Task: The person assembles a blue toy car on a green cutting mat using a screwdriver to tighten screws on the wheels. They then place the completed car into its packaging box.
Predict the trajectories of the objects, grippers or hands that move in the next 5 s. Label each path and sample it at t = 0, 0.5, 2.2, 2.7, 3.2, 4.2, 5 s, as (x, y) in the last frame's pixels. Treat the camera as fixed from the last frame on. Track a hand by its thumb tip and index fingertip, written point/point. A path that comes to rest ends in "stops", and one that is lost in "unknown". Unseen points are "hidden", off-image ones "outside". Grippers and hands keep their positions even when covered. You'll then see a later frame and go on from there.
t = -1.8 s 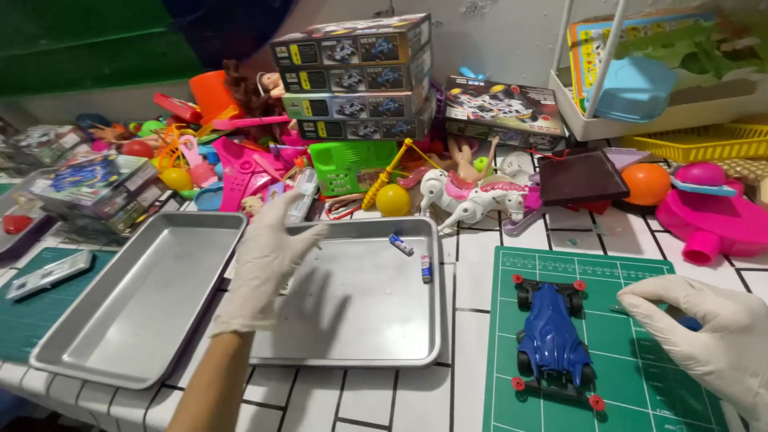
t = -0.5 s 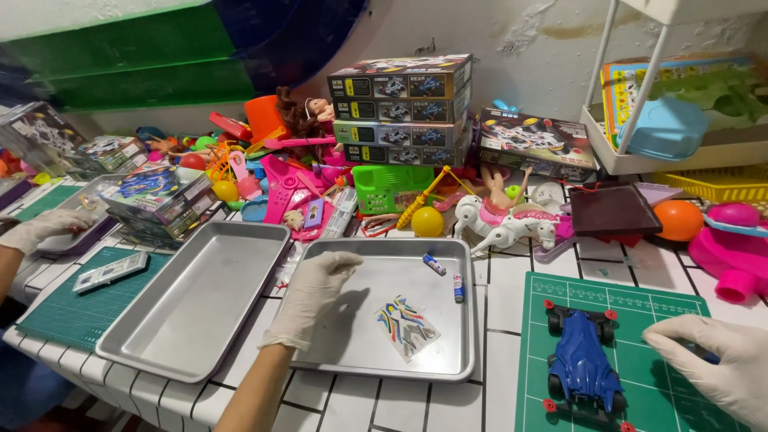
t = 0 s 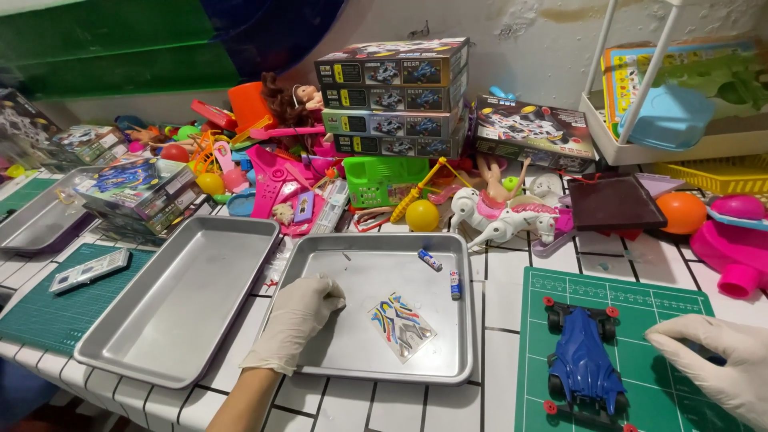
left hand: (341, 303)/(340, 303) (379, 302)/(378, 286) (328, 298)/(335, 287) (238, 321)/(234, 304) (473, 357)/(483, 350) (600, 328)/(610, 319) (603, 341)/(611, 321)
right hand: (656, 342)/(650, 338) (661, 343)/(663, 309) (674, 356)/(678, 315) unknown

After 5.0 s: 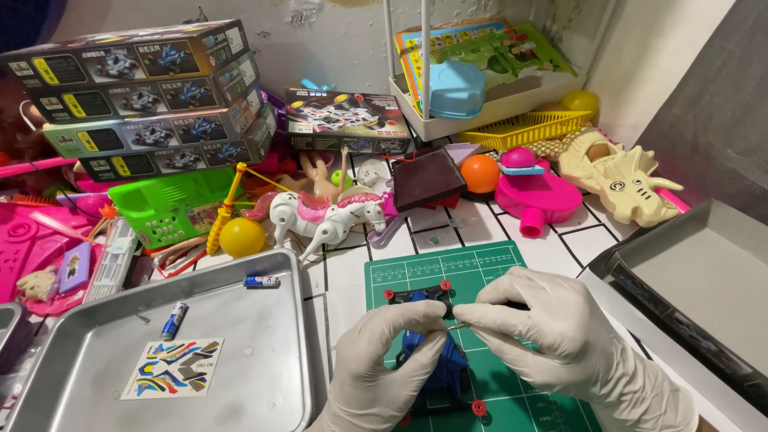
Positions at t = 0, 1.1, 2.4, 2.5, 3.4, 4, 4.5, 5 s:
blue-handled screwdriver: hidden (500, 316) (504, 300) (505, 301) (490, 316) (495, 296) (494, 257) (461, 238)
blue toy car: (434, 358) (434, 358) (434, 358) (434, 358) (434, 358) (434, 358) (441, 346) (447, 347)
left hand: (441, 333)/(441, 309) (431, 328)/(434, 304) (444, 337)/(444, 312) (445, 335)/(443, 311) (445, 334)/(440, 309) (460, 347)/(439, 309) (458, 348)/(438, 290) (455, 339)/(437, 297)
right hand: (474, 319)/(457, 307) (484, 328)/(472, 304) (490, 313)/(495, 232) (492, 314)/(497, 231) (475, 333)/(492, 275) (486, 313)/(499, 250) (484, 266)/(498, 214) (456, 247)/(462, 194)

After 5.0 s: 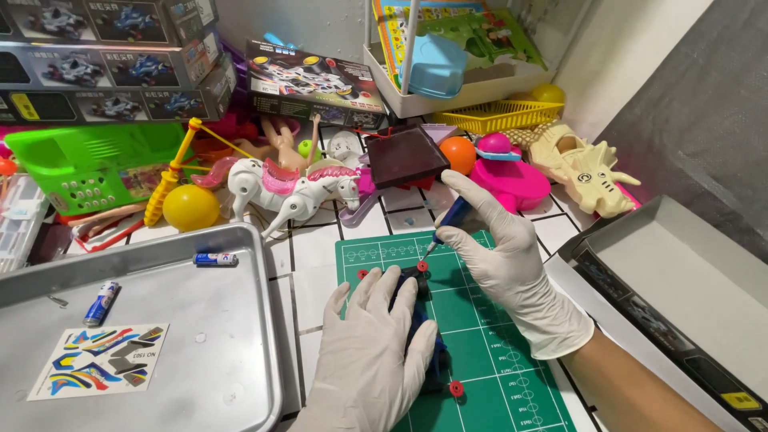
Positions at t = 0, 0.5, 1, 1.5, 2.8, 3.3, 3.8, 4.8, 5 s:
blue-handled screwdriver: (449, 222) (442, 228) (442, 229) (441, 235) (437, 243) stops
right hand: (439, 231)/(451, 176) (432, 239)/(438, 190) (432, 241)/(437, 192) (439, 241)/(431, 198) (437, 247)/(428, 212) (441, 244)/(432, 211) (430, 255)/(423, 219) (426, 256)/(416, 225) (426, 255)/(421, 220)

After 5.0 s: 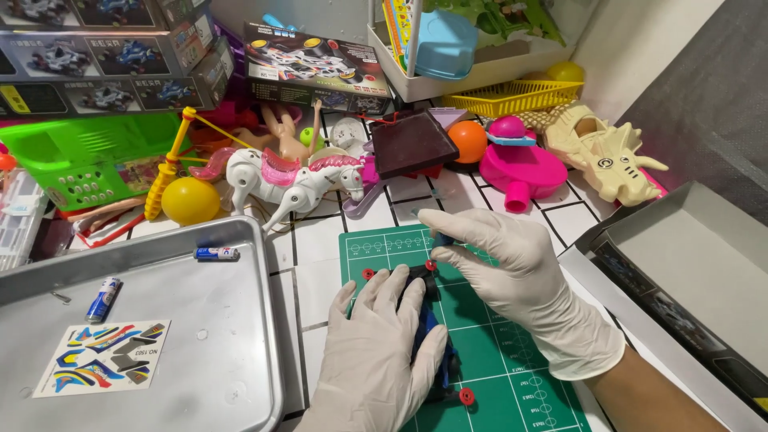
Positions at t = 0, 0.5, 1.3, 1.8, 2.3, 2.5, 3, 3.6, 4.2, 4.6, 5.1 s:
blue-handled screwdriver: (442, 240) (439, 239) (448, 234) (472, 216) (506, 209) (507, 221) (497, 226) (496, 229) (486, 225) (499, 215) (549, 184)
blue toy car: (428, 331) (427, 331) (427, 330) (425, 328) (411, 331) stops
left hand: (443, 331)/(421, 281) (442, 329)/(420, 280) (442, 330)/(420, 281) (441, 326)/(421, 280) (263, 274)/(265, 247) (56, 294)/(66, 270) (59, 304)/(70, 299) (46, 314)/(49, 319) (293, 287)/(293, 295) (514, 302)/(506, 312) (472, 291)/(477, 304)
right hand: (432, 252)/(427, 214) (434, 246)/(422, 206) (436, 244)/(430, 202) (464, 215)/(467, 159) (502, 214)/(486, 180) (497, 205)/(486, 169) (486, 206)/(471, 175) (487, 212)/(470, 178) (486, 204)/(467, 169) (505, 194)/(486, 168) (577, 150)/(550, 133)

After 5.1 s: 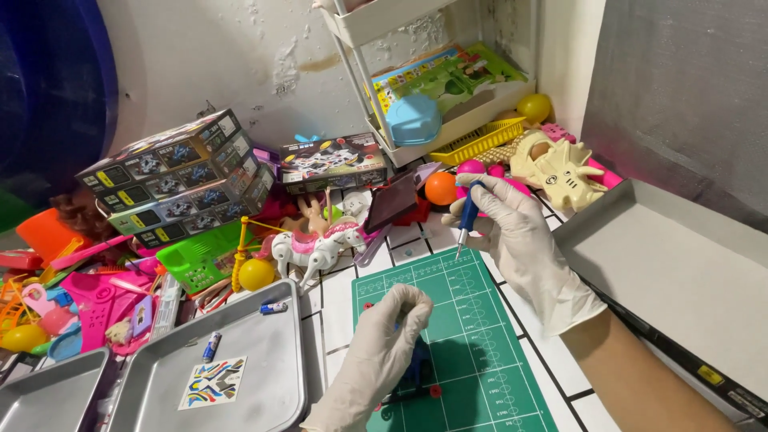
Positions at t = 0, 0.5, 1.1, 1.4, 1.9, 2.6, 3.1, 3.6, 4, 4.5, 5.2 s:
blue-handled screwdriver: (468, 216) (478, 208) (502, 191) (464, 216) (419, 270) (408, 323) (411, 331) (407, 332) (379, 318) (384, 312) (386, 275)
left hand: (420, 307)/(429, 317) (438, 287)/(444, 292) (236, 269)/(235, 262) (346, 302)/(340, 290) (390, 336)/(379, 308) (403, 346)/(404, 341) (399, 341)/(391, 346) (400, 336)/(387, 344) (391, 330)/(383, 336) (399, 343)/(391, 321) (357, 326)/(348, 286)
right hand: (475, 188)/(461, 178) (489, 181)/(471, 170) (520, 163)/(515, 148) (468, 192)/(459, 177) (417, 264)/(416, 226) (410, 336)/(408, 290) (401, 343)/(405, 321) (404, 341)/(400, 315) (387, 322)/(376, 292) (391, 316)/(384, 283) (393, 278)/(387, 251)

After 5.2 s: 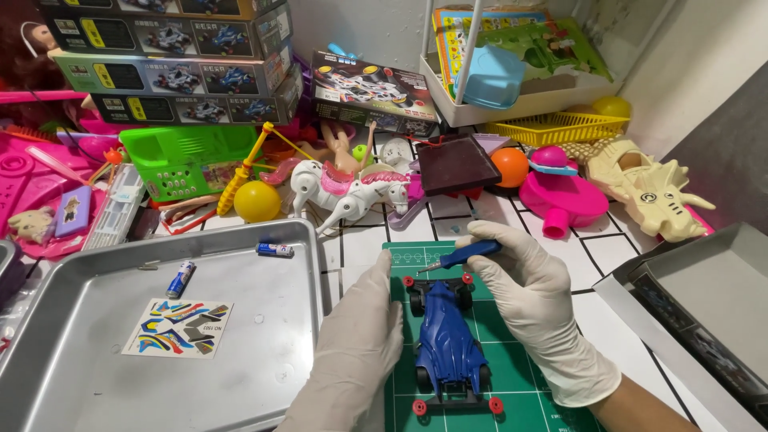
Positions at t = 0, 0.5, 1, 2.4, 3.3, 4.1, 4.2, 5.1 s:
blue-handled screwdriver: (463, 254) (447, 261) (446, 264) (443, 269) (418, 252) (417, 256) (418, 255) (407, 268)
left hand: (392, 303)/(385, 250) (389, 305)/(398, 263) (401, 303)/(400, 269) (420, 293)/(404, 272) (421, 301)/(409, 268) (410, 308)/(409, 269) (391, 303)/(407, 267) (382, 328)/(399, 292)
right hand: (472, 261)/(473, 227) (456, 267)/(454, 240) (453, 269)/(450, 248) (449, 275)/(448, 250) (427, 252)/(410, 219) (423, 249)/(405, 225) (424, 247)/(409, 225) (413, 259)/(398, 241)

